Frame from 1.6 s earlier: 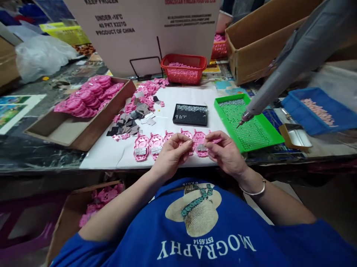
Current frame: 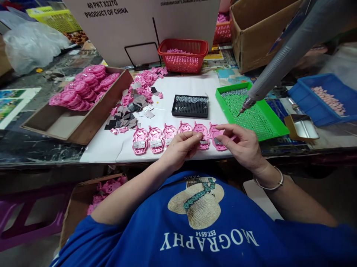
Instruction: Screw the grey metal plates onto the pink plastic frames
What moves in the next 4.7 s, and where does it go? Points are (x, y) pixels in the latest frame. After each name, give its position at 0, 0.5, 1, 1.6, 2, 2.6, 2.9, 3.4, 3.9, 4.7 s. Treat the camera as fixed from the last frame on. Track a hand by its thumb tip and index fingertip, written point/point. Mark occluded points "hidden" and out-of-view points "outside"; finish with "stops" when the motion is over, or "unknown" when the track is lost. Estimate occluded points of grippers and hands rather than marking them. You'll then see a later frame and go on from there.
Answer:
handful of small pink plastic parts: (230, 138) (220, 140) (220, 137) hidden hidden hidden hidden (200, 133) (201, 132) (207, 126)
left hand: (207, 134)/(199, 145) (210, 139)/(206, 149) (215, 134)/(211, 142) (225, 145)/(219, 140) (214, 145)/(215, 141) (215, 146)/(215, 142) (218, 145)/(217, 142) (211, 145)/(203, 111) (201, 134)/(200, 127) (196, 137)/(198, 136)
right hand: (215, 137)/(213, 129) (211, 143)/(208, 138) (209, 141)/(211, 136) (221, 126)/(217, 126) (217, 127)/(216, 127) (220, 128)/(219, 132) (217, 125)/(217, 127) (200, 138)/(194, 137) (201, 126)/(201, 131) (204, 124)/(203, 125)

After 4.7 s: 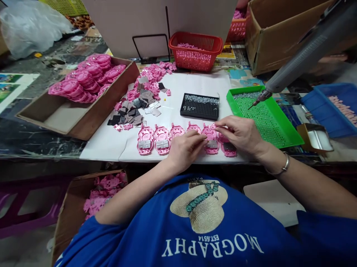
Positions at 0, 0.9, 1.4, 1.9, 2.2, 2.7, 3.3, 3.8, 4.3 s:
handful of small pink plastic parts: (219, 130) hidden hidden (223, 132) (210, 136) (203, 138) (201, 135) hidden hidden
left hand: (207, 141)/(208, 139) (207, 149)/(206, 149) (207, 149)/(206, 150) (213, 142)/(211, 138) (210, 138)/(208, 133) (208, 141)/(200, 140) (204, 140)/(200, 131) (198, 151)/(195, 145) (198, 150)/(195, 145)
right hand: (216, 128)/(214, 128) (209, 128)/(210, 129) (211, 129)/(212, 132) (214, 111)/(205, 122) (203, 118)/(193, 122) (201, 122)/(183, 124) (206, 137)/(196, 132) (200, 128)/(196, 127) (194, 127)/(194, 127)

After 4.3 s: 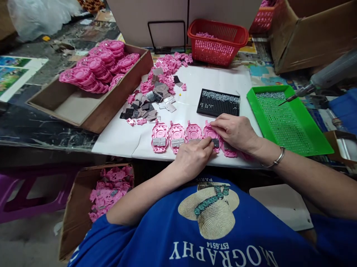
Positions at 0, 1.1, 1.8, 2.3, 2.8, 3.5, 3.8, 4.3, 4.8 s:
handful of small pink plastic parts: hidden (193, 144) (203, 133) (200, 133) (199, 125) (206, 126) (209, 127) (216, 127) (209, 135)
left hand: (216, 151)/(212, 146) (181, 108)/(200, 107) (200, 136)/(201, 125) (198, 130)/(193, 138) (198, 140)/(196, 136) (201, 149)/(200, 143) (200, 149)/(201, 143) (205, 143)/(201, 139) (204, 145)/(214, 142)
right hand: (212, 126)/(210, 126) (198, 148)/(193, 143) (202, 132)/(205, 134) (200, 135)/(197, 131) (202, 125)/(199, 123) (196, 126)/(195, 127) (197, 127)/(199, 130) (206, 96)/(195, 103) (200, 115)/(198, 112)

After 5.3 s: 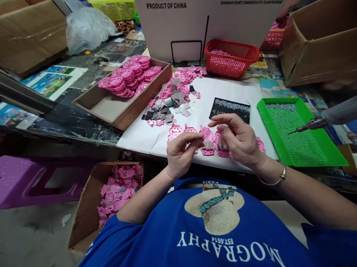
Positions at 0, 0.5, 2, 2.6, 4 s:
handful of small pink plastic parts: (220, 133) (201, 134) hidden (204, 136) (201, 133)
left hand: (202, 142)/(204, 138) (200, 143)/(195, 130) (202, 152)/(201, 146) (204, 140)/(204, 141) (198, 135)/(200, 133)
right hand: (218, 127)/(212, 120) (204, 136)/(200, 133) (192, 130)/(193, 132) (195, 107)/(190, 107) (204, 137)/(203, 121)

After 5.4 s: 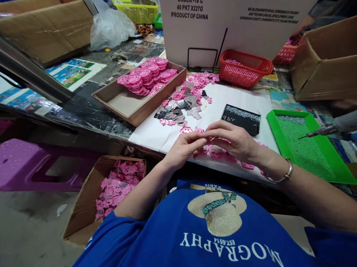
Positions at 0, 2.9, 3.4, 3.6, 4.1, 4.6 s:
grey electric screwdriver: (343, 123) hidden (332, 64) (306, 65) (291, 69) (292, 68)
left hand: (210, 141)/(213, 139) (239, 168)/(243, 159) (267, 173)/(271, 164) stops

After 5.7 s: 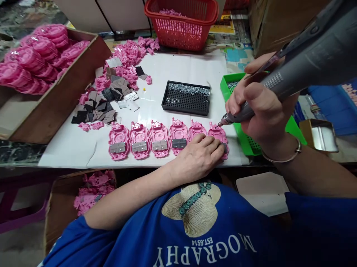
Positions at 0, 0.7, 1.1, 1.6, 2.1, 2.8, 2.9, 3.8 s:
grey electric screwdriver: (293, 73) (295, 52) outside outside outside (325, 54) (319, 57) outside
left hand: (220, 157)/(224, 148) (220, 156)/(222, 148) (219, 155)/(222, 148) (219, 156)/(222, 148) (219, 156)/(222, 148) (223, 158)/(224, 148) (223, 158)/(224, 148) (206, 157)/(205, 144)
right hand: (243, 87)/(251, 71) (233, 81)/(244, 65) (169, 17)/(180, 15) (161, 25)/(176, 29) (168, 2)/(182, 3) (245, 86)/(247, 72) (242, 89)/(245, 76) (164, 6)/(181, 16)

